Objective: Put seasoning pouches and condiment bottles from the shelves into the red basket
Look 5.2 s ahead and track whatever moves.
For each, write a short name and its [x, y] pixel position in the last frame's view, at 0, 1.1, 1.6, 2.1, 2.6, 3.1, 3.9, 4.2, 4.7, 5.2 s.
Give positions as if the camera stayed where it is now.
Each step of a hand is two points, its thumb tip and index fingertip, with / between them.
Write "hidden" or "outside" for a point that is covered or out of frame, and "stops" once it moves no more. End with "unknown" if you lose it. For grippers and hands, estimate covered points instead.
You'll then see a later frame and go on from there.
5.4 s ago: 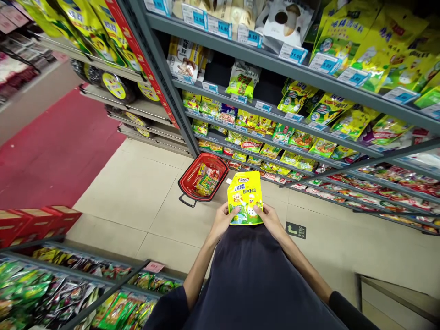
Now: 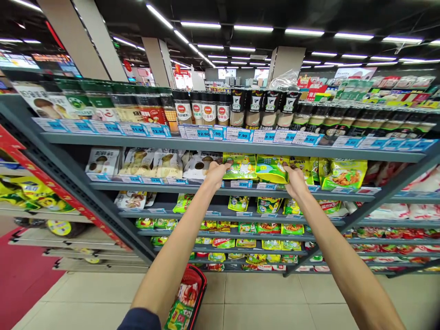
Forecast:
yellow spouted seasoning pouch: [272, 169] [288, 230] [300, 285] [269, 294] outside outside [167, 318] [189, 289] [190, 302] [174, 317]
left hand: [234, 161]/[228, 162] [235, 180]/[229, 176] [241, 168]/[235, 163] unknown
right hand: [281, 161]/[286, 165] [305, 244]/[304, 235] [320, 303]/[317, 288] [286, 308]/[282, 293] outside outside [169, 329]/[174, 326] [192, 302]/[194, 297] [193, 314]/[195, 305] [176, 329]/[178, 321]

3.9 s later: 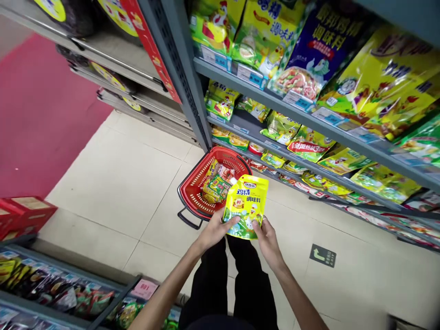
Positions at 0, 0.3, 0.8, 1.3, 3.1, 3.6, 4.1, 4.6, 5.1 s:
yellow spouted seasoning pouch: [246, 207] [256, 185] [249, 192] [231, 196] [225, 199] [223, 197] [226, 195] [220, 195] [220, 196]
left hand: [241, 221]/[242, 210] [251, 195]/[249, 188] [243, 199]/[246, 191] [226, 203]/[229, 197] unknown
right hand: [254, 222]/[252, 217] [261, 199]/[260, 193] [252, 203]/[251, 196] [235, 206]/[234, 199] [228, 207]/[232, 204] [230, 208]/[233, 203] [231, 204]/[231, 200] [225, 209]/[228, 198] [224, 209]/[227, 197]

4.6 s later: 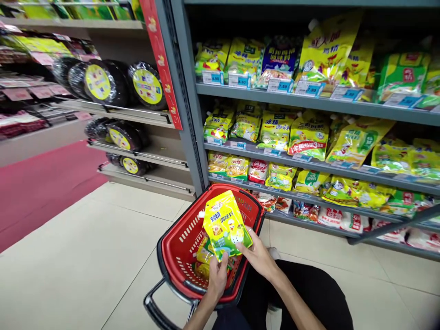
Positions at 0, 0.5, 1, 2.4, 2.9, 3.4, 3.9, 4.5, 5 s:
yellow spouted seasoning pouch: [225, 225] [226, 228] [229, 230] [233, 218] [260, 206] [294, 192] [427, 213] outside outside
right hand: [239, 242]/[239, 227] [237, 245]/[237, 226] [238, 245]/[238, 227] [239, 251]/[242, 228] unknown

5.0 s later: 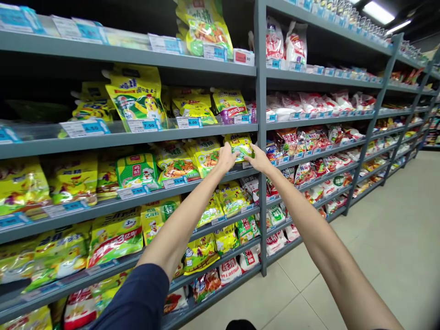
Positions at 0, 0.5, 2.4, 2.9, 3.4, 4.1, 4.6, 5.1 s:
yellow spouted seasoning pouch: [240, 148] [240, 148] hidden hidden hidden [174, 171] [174, 171] hidden
yellow chicken bouillon bag with dark green logo: outside outside outside outside outside outside outside [66, 281]

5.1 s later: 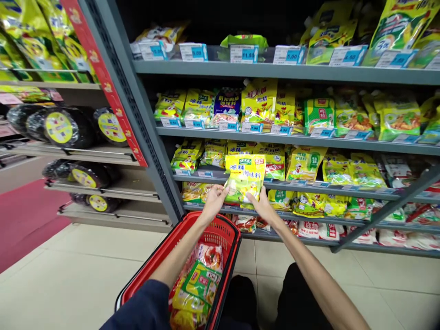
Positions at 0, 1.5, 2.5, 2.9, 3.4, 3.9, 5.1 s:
yellow chicken bouillon bag with dark green logo: [245, 178] [239, 158] stops
green seasoning packet: [202, 281] [202, 281] [202, 281] [202, 281] [202, 281] [194, 261] [231, 276]
left hand: [231, 187]/[225, 190] [235, 165]/[231, 163] [232, 173]/[231, 174] [215, 191]/[217, 196] unknown
right hand: [248, 193]/[253, 183] [247, 164]/[251, 163] [245, 174]/[245, 175] [253, 191]/[252, 187] [288, 301]/[288, 287] [288, 301]/[286, 290] unknown

